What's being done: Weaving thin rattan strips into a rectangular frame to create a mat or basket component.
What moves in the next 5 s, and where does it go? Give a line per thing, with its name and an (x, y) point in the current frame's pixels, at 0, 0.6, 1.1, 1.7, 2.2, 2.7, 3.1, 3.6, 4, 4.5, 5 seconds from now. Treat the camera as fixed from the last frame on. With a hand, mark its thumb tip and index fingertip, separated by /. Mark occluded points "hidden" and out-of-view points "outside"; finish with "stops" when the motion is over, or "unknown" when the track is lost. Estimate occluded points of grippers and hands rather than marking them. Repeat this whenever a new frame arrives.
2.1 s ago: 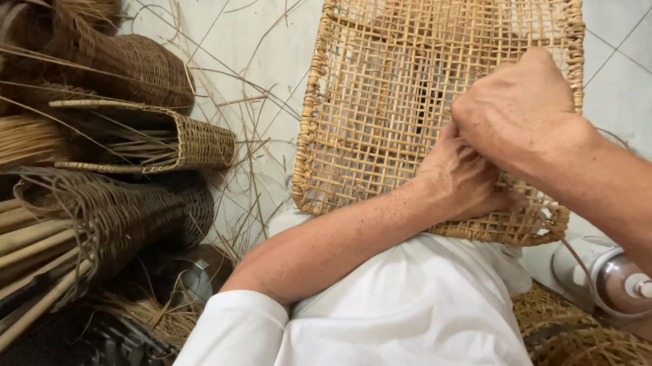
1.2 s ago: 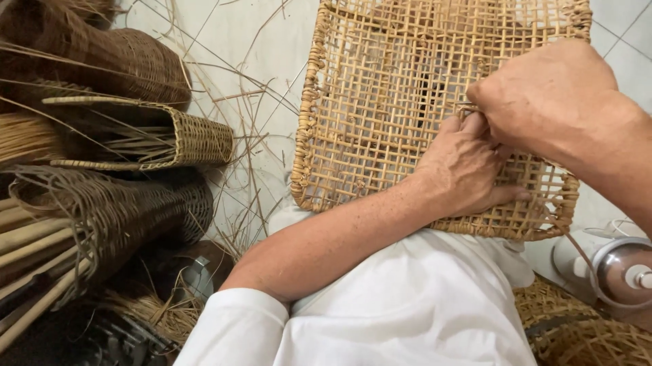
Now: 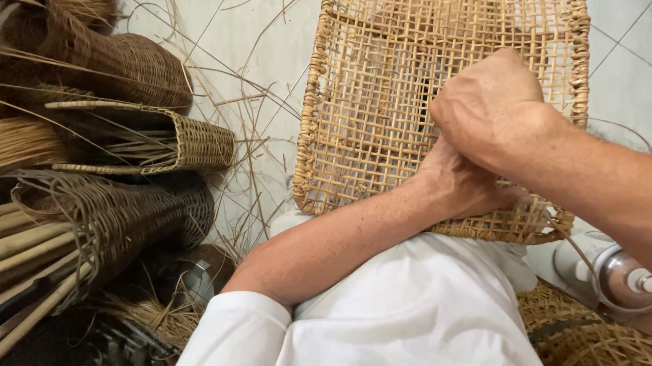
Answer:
red-handled scissors: (467, 110) (468, 108) (551, 30) (555, 46) (456, 93) (469, 104) (458, 115) (450, 106) (448, 114) (458, 106) (580, 54)
long thin rattan strip: hidden (539, 160) (539, 160) (539, 160) (539, 160) (539, 160) (539, 160) (539, 160) (539, 160) (471, 106) (550, 117)
left hand: (524, 191)/(516, 139) (529, 202)/(532, 127) (526, 203)/(526, 132) (517, 210)/(530, 136) (513, 213)/(525, 142) (512, 210)/(520, 140) (512, 209)/(519, 140) (515, 211)/(524, 138) (452, 155)/(442, 139) (450, 116)/(446, 93) (466, 108)/(449, 110)
right hand: (469, 124)/(479, 139) (501, 99)/(490, 108) (450, 113)/(486, 102) (452, 112)/(494, 105) (454, 95)/(489, 92) (475, 102)/(492, 102) (479, 111)/(455, 108) (464, 107)/(481, 102) (466, 108)/(481, 109) (471, 105)/(472, 99) (557, 64)/(566, 62)

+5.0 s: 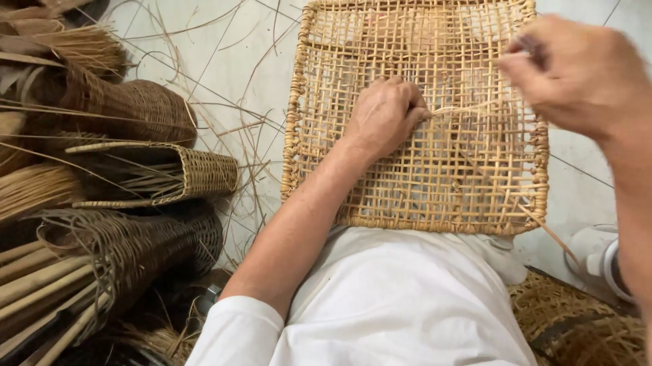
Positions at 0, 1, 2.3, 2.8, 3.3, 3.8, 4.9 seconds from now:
red-handled scissors: (522, 54) (500, 161) (495, 128) (437, 114) (440, 117) (642, 113) (535, 134)
long thin rattan strip: (464, 108) (538, 102) (352, 83) (364, 120) (356, 63) (363, 84) (322, 91)
left hand: (432, 111)/(417, 115) (404, 93)/(398, 88) (403, 102)/(409, 69) (373, 79)/(380, 54) (300, 12)/(302, 6) (404, 97)/(401, 81) (364, 61)/(360, 70)
right hand: (502, 64)/(512, 62) (430, 118)/(459, 120) (448, 134)/(482, 127) (436, 125)/(430, 114) (444, 134)/(430, 108) (483, 133)/(499, 122) (438, 125)/(440, 124)

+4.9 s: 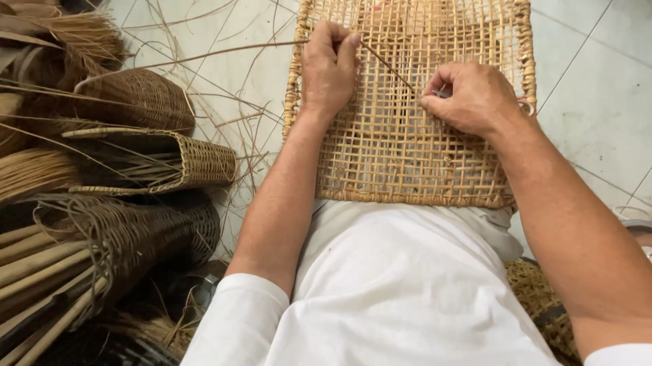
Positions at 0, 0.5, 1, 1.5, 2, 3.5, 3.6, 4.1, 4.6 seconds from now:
rectangular woven rattan panel: (413, 89) (420, 88) (420, 94) (437, 94) (449, 102) (504, 100) (507, 99) stops
red-handled scissors: (520, 105) (450, 81) (523, 66) (559, 184) hidden (629, 142) (632, 142) stops
long thin rattan strip: (306, 42) (405, 32) (298, 31) (301, 35) (321, 28) (469, 93) (468, 89) (465, 94) (472, 101)
left hand: (353, 34)/(349, 43) (399, 14)/(385, 19) (357, 42)/(344, 43) (362, 36)/(349, 42) (378, 51)/(370, 11) (481, 69)/(468, 63) (480, 65)/(468, 58) (476, 73)/(449, 68) (490, 83)/(467, 77)
right hand: (427, 100)/(429, 99) (428, 98)/(435, 97) (494, 60)/(487, 58) (534, 115)/(554, 96) (532, 137)/(599, 73) (507, 122)/(533, 122) (510, 124)/(535, 122) (520, 123)/(533, 120) (522, 117)/(530, 110)

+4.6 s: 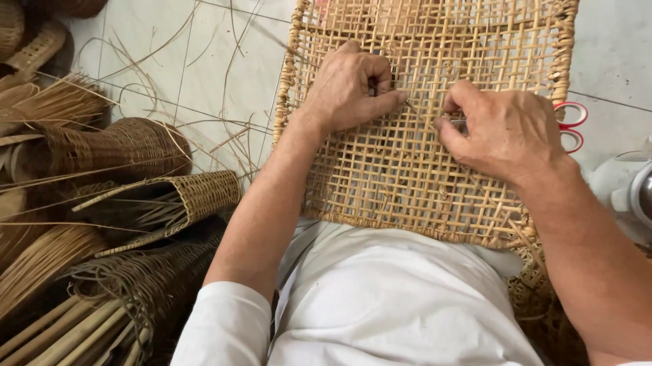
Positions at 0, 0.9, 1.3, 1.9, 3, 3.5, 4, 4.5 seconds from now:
red-handled scissors: (563, 125) (559, 136) (607, 134) (574, 203) hidden hidden hidden hidden
long thin rattan strip: (407, 104) (354, 82) (354, 82) (354, 82) hidden (331, 28) (486, 60) (542, 132)
left hand: (405, 95)/(378, 95) (347, 81)/(313, 32) (295, 110)/(274, 95) (315, 114)/(299, 120) unknown
right hand: (447, 122)/(457, 111) (436, 126)/(456, 127) (469, 103)/(490, 89) (538, 131)/(584, 77) (431, 76)/(412, 32) (403, 89)/(403, 90) (413, 84)/(389, 45) (435, 32)/(429, 48)

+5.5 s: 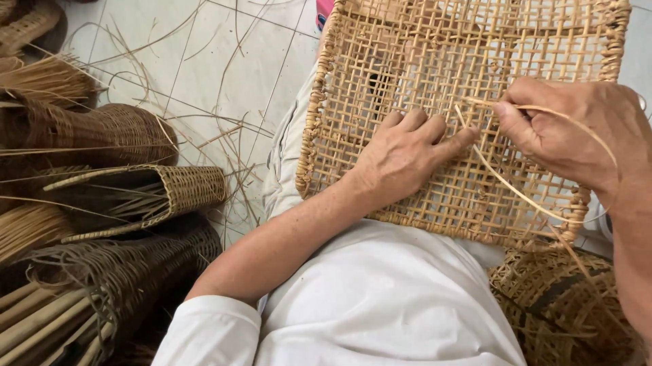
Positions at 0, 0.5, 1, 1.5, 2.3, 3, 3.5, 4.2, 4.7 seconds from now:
red-handled scissors: hidden hidden (625, 106) (627, 108) hidden hidden hidden (610, 113) (591, 116)
long thin rattan strip: (596, 203) (593, 196) (615, 152) (621, 144) (625, 151) (625, 86) (617, 200) (496, 213) (483, 208)
left hand: (445, 152)/(475, 129) (440, 153)/(471, 133) (435, 121)/(457, 84) (447, 109)/(442, 104) (439, 92)/(447, 74) (474, 69)/(487, 57) (472, 145)/(490, 121) (454, 170)/(479, 157) (444, 180)/(473, 168)
right hand: (499, 108)/(520, 112) (492, 104)/(504, 110) (496, 105)/(517, 115) (498, 106)/(535, 120) (510, 94)/(536, 110) (522, 73)/(526, 96) (523, 91)/(541, 107) (488, 126)/(500, 135) (475, 130)/(489, 143)

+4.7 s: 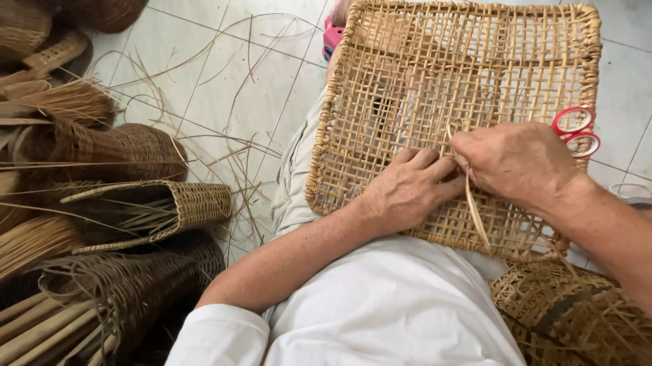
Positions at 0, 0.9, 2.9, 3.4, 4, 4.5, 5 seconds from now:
long thin rattan strip: (479, 222) (544, 213) (582, 172) (580, 181) (603, 173) (572, 179) (607, 171)
left hand: (441, 193)/(467, 182) (445, 197)/(480, 182) (78, 312)/(43, 295) (259, 228)/(252, 216) (305, 88)/(316, 56) outside (442, 153)/(451, 123)
right hand: (468, 148)/(481, 160) (472, 127)/(484, 144) (479, 121)/(502, 134) (473, 124)/(494, 142) (480, 120)/(503, 134) (478, 115)/(500, 129) (492, 114)/(521, 130)

